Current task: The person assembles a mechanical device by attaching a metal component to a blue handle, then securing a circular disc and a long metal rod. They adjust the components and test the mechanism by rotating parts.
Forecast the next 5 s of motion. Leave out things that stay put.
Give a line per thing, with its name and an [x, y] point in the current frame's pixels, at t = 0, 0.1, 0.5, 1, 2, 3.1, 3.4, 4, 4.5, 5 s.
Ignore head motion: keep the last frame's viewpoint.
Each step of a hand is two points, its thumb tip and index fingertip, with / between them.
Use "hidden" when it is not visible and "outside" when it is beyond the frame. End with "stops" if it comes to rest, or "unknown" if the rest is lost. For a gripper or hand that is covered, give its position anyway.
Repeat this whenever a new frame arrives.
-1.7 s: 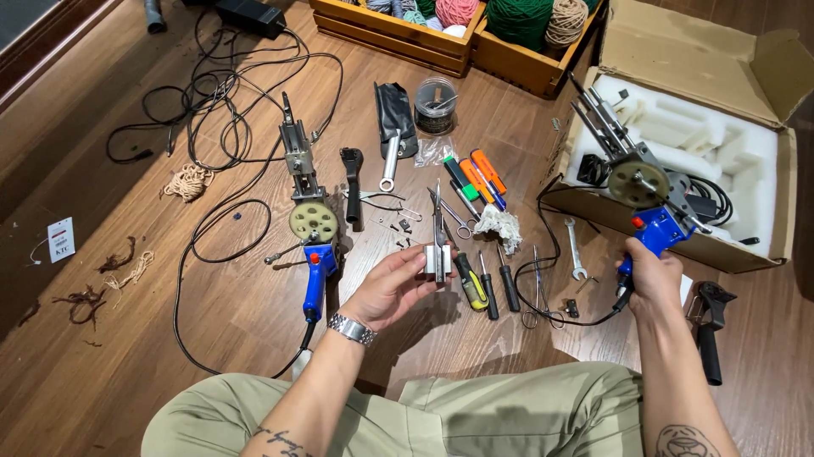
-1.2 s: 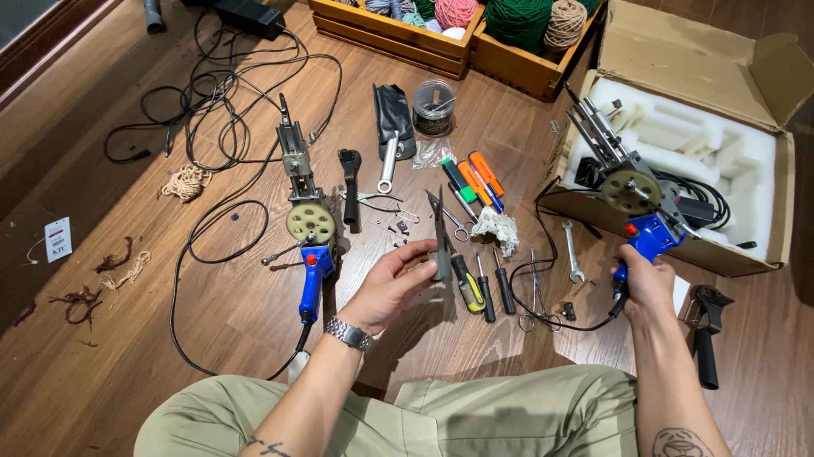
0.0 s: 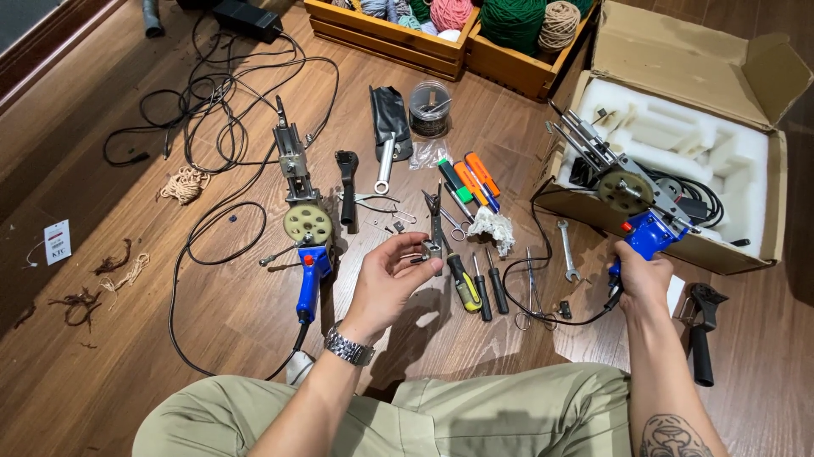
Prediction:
blue-handled tufting gun with short cord: [626, 194] [625, 195] [621, 192] [585, 195] [518, 213] [516, 212] [518, 212] [516, 214] [521, 217] [522, 218]
metal scissor-blade component: [436, 236] [434, 234] [431, 232] [411, 226] [370, 197] [360, 188] [362, 188] [383, 200] [407, 202] [411, 203]
left hand: [440, 265]/[429, 237] [438, 265]/[428, 236] [435, 263]/[426, 234] [420, 255]/[409, 232] [387, 209]/[386, 202] [377, 193]/[371, 196] [379, 195]/[368, 197] [402, 210]/[391, 209] [437, 212]/[422, 209] [441, 213]/[424, 208]
right hand: [613, 252]/[628, 254] [611, 253]/[629, 254] [612, 253]/[623, 255] [586, 261]/[592, 259] [539, 281]/[546, 277] [535, 283]/[541, 270] stops

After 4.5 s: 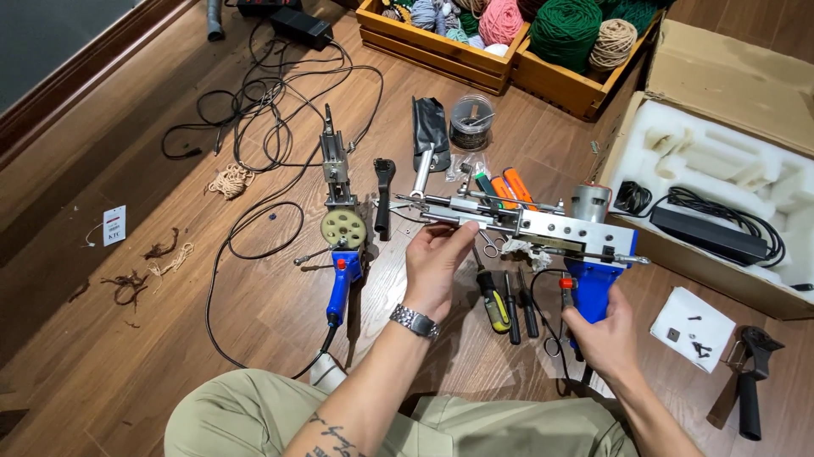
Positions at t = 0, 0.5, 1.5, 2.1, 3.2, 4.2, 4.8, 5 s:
blue-handled tufting gun with short cord: [560, 240] [562, 241] [561, 242] [562, 240] [541, 237] [521, 246] [507, 257] [496, 258]
left hand: [475, 230]/[459, 226] [479, 231]/[461, 224] [459, 231]/[460, 232] [466, 227]/[462, 231] [453, 232]/[446, 229] [457, 239]/[449, 236] [445, 243]/[443, 230] [434, 231]/[434, 221]
right hand: [568, 309]/[579, 296] [568, 310]/[580, 297] [570, 311]/[579, 309] [571, 310]/[585, 313] [560, 311]/[571, 306] [555, 321]/[559, 312] [545, 326]/[549, 321] [535, 326]/[538, 326]

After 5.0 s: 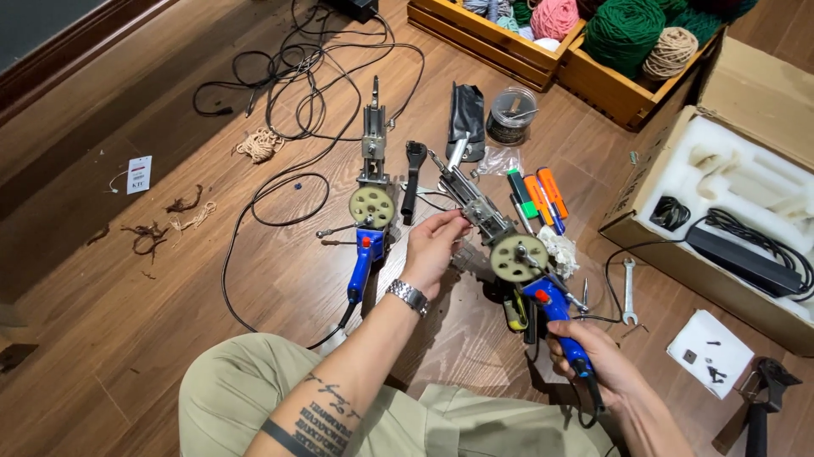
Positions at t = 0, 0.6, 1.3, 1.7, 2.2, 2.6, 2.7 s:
blue-handled tufting gun with long cord: [371, 206] [371, 206] [371, 206] [371, 206] [372, 189] stops
left hand: [463, 221]/[463, 212] [481, 210]/[480, 201] [387, 184]/[377, 179] [389, 137]/[361, 132] [386, 138]/[365, 137] stops
right hand: [550, 330]/[552, 331] [548, 328]/[536, 324] [550, 329]/[541, 338] stops

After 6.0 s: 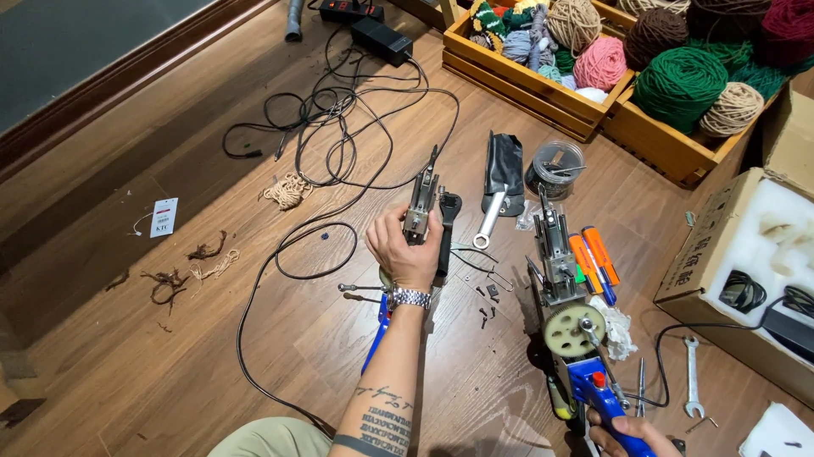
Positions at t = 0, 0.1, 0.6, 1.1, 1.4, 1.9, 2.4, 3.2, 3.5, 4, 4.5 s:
blue-handled tufting gun with short cord: hidden [572, 331] [574, 330] [621, 314] [753, 295] outside outside [787, 284] stops
blue-handled tufting gun with long cord: [403, 260] [403, 262] [400, 260] [402, 259] [402, 261] [407, 274] [410, 275] [409, 275] [409, 275] [418, 274] [423, 257]
left hand: [434, 213]/[409, 208] [432, 212]/[409, 209] [425, 213]/[405, 209] [425, 214]/[406, 210] [421, 214]/[400, 210] [417, 214]/[396, 208] [418, 220]/[395, 207] [414, 250]/[386, 220] [418, 291]/[387, 309] [432, 336]/[424, 343] [419, 315]/[409, 317]

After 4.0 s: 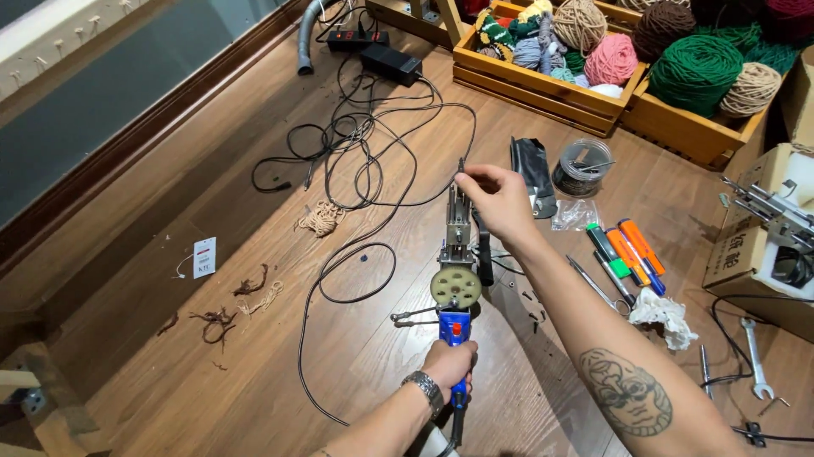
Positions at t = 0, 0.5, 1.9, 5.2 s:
blue-handled tufting gun with long cord: [455, 287] [465, 270] [453, 260] [448, 269]
left hand: [473, 346]/[466, 354] [460, 327]/[450, 330] [458, 333]/[452, 332] unknown
right hand: [457, 177]/[458, 171] [552, 160]/[551, 156] [519, 244]/[549, 164] [415, 272]/[472, 272]

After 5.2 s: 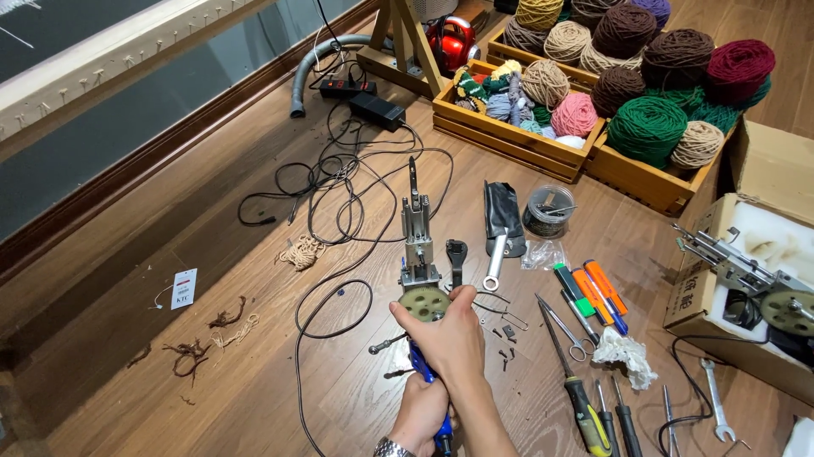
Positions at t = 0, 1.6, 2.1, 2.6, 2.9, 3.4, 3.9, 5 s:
blue-handled tufting gun with long cord: [424, 302] [410, 306] [406, 306] [427, 294] [434, 288] [435, 284] [431, 281] [415, 285]
right hand: [392, 304]/[448, 306] [386, 301]/[438, 315] [377, 311]/[434, 306] [406, 297]/[447, 303] [406, 302]/[445, 301] [410, 299]/[449, 288] [400, 320]/[466, 286] [431, 274]/[441, 282]

